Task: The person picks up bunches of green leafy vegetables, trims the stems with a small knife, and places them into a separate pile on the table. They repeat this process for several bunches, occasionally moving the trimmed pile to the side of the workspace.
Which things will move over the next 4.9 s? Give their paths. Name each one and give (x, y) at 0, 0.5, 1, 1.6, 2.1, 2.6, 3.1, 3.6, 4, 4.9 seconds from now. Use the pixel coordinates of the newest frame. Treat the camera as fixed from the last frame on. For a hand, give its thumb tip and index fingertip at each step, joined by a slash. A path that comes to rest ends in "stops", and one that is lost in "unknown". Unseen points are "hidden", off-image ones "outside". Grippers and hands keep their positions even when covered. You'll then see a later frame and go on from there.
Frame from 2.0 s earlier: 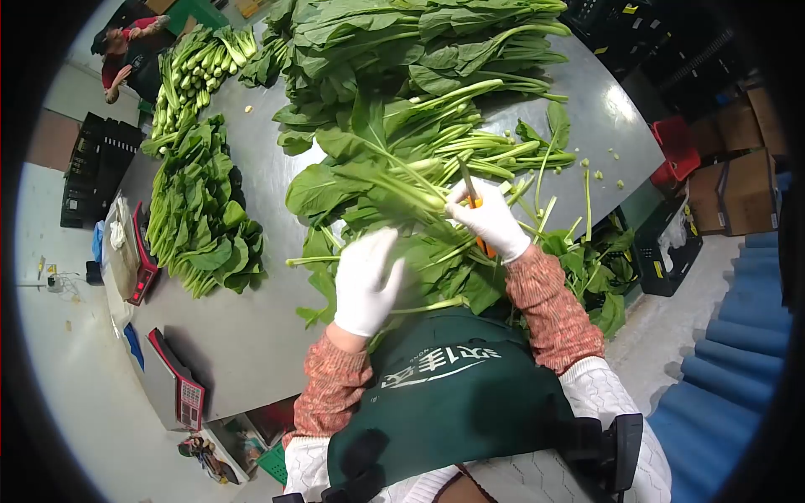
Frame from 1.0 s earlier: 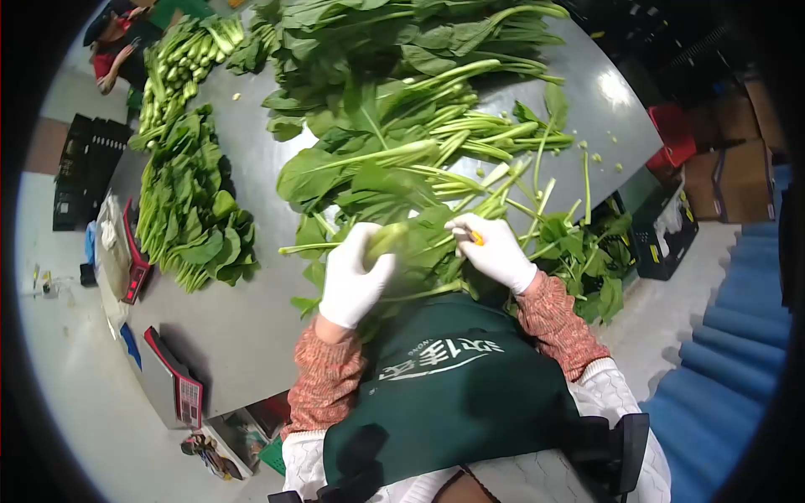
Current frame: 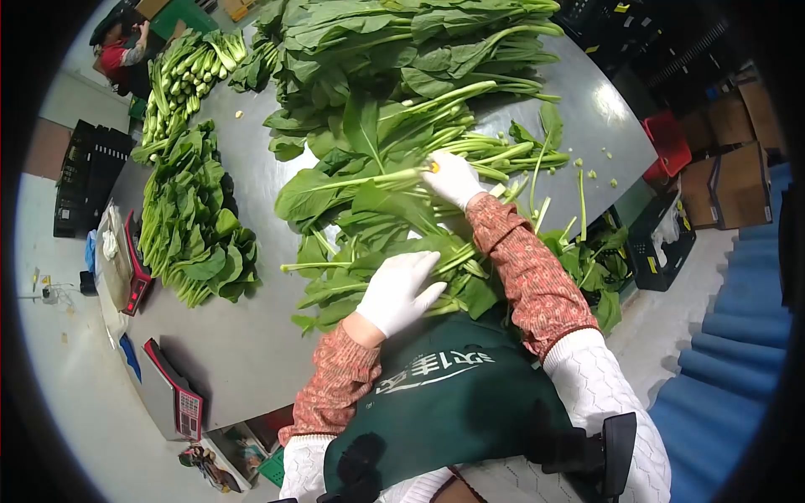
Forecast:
small knife with orange handle: (433, 166) (468, 210) (460, 224) (445, 286) (477, 195) (504, 199) (449, 271) (450, 276) (457, 243) (454, 245)
bunch of leafy green stalks: (371, 279) (383, 237) (373, 252) (338, 288) (294, 290) (293, 292) (320, 297) (320, 294) (316, 297) (341, 292)
left hand: (436, 283)/(432, 253) (397, 235)/(390, 212) (388, 250)/(389, 236) (364, 290)/(358, 274) (327, 269)/(318, 263) (354, 278)/(345, 259) (387, 297)/(382, 264) (381, 293)/(374, 265) (376, 289)/(369, 265) (389, 294)/(383, 270)
right hand: (424, 172)/(430, 164) (440, 213)/(435, 195) (439, 233)/(431, 225) (435, 299)/(434, 288) (471, 199)/(477, 188) (468, 188)/(478, 188) (413, 268)/(425, 264) (421, 274)/(422, 273) (443, 239)/(431, 213) (431, 242)/(423, 236)

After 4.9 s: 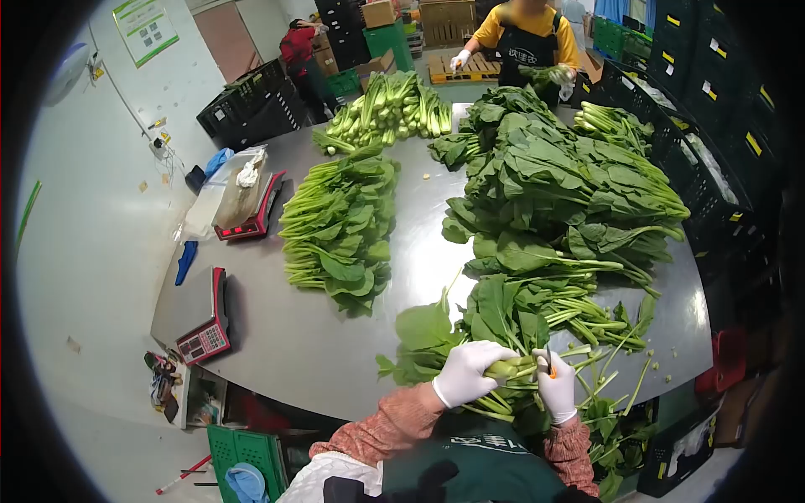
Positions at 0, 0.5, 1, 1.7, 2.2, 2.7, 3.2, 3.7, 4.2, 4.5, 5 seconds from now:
small knife with orange handle: (551, 368) (546, 373) (546, 369) (555, 379) (558, 380) (535, 381) stops
left hand: (506, 375)/(515, 357) (508, 381)/(518, 362) (515, 381)/(518, 364) (508, 384)/(513, 368) (512, 377)/(508, 360) (512, 385)/(509, 368) (513, 392)/(514, 378) (512, 394)/(512, 379) stops
right hand: (538, 359)/(535, 353) (535, 370)/(531, 353) (538, 367)/(537, 353) (532, 373)/(535, 373) (553, 381)/(559, 375) (529, 385)/(537, 363) (525, 388)/(533, 365) stops

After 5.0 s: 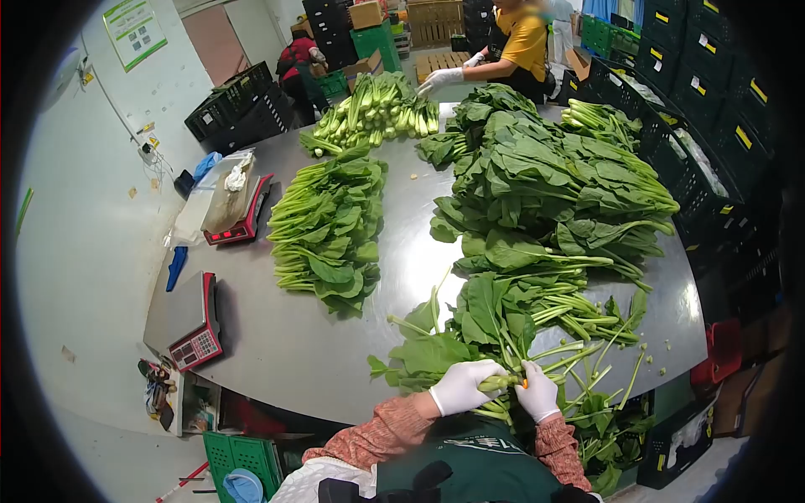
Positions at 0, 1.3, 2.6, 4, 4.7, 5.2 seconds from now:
small knife with orange handle: (523, 381) (609, 266) (560, 367) (590, 346) (555, 349) (566, 347)
bunch of leafy green stalks: (459, 370) (444, 335) (508, 351) (485, 342) (475, 343) (454, 321)
left hand: (499, 390)/(504, 378) (452, 323)/(454, 315) (523, 362)/(529, 345) (511, 342)/(527, 321) (492, 339)/(496, 322) (469, 315)/(468, 302)
right hand: (517, 386)/(525, 363) (605, 268)/(608, 259) (542, 360)/(543, 348) (568, 333)/(574, 326) (543, 341)/(544, 328) (564, 350)/(567, 337)

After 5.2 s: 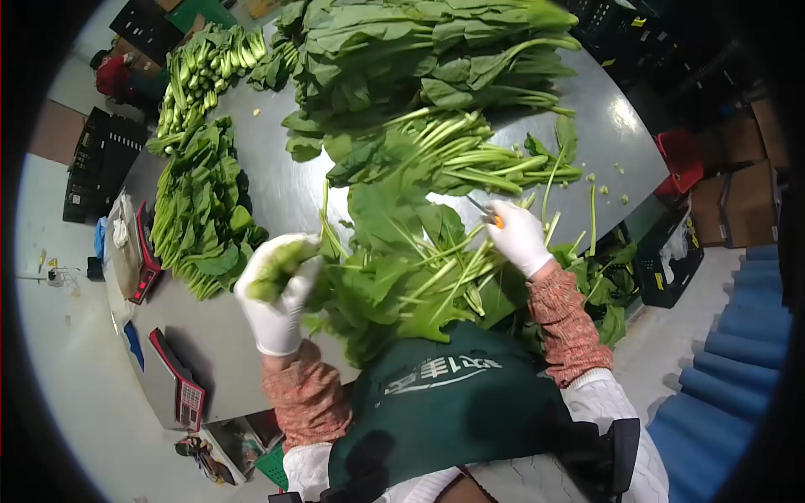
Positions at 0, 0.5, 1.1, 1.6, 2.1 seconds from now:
small knife with orange handle: (492, 216) (518, 195) (599, 168) (507, 240) (489, 264)
bunch of leafy green stalks: (302, 277) (260, 289) (290, 294) (344, 313) (373, 298)
left hand: (316, 259)/(308, 244) (276, 264)/(259, 255) (310, 279)/(291, 262) (418, 310)/(413, 290) (432, 303)/(442, 270)
right hand: (490, 220)/(488, 203) (516, 200)/(521, 193) (584, 156)/(577, 173) (482, 226)/(500, 238) (468, 255)/(479, 267)

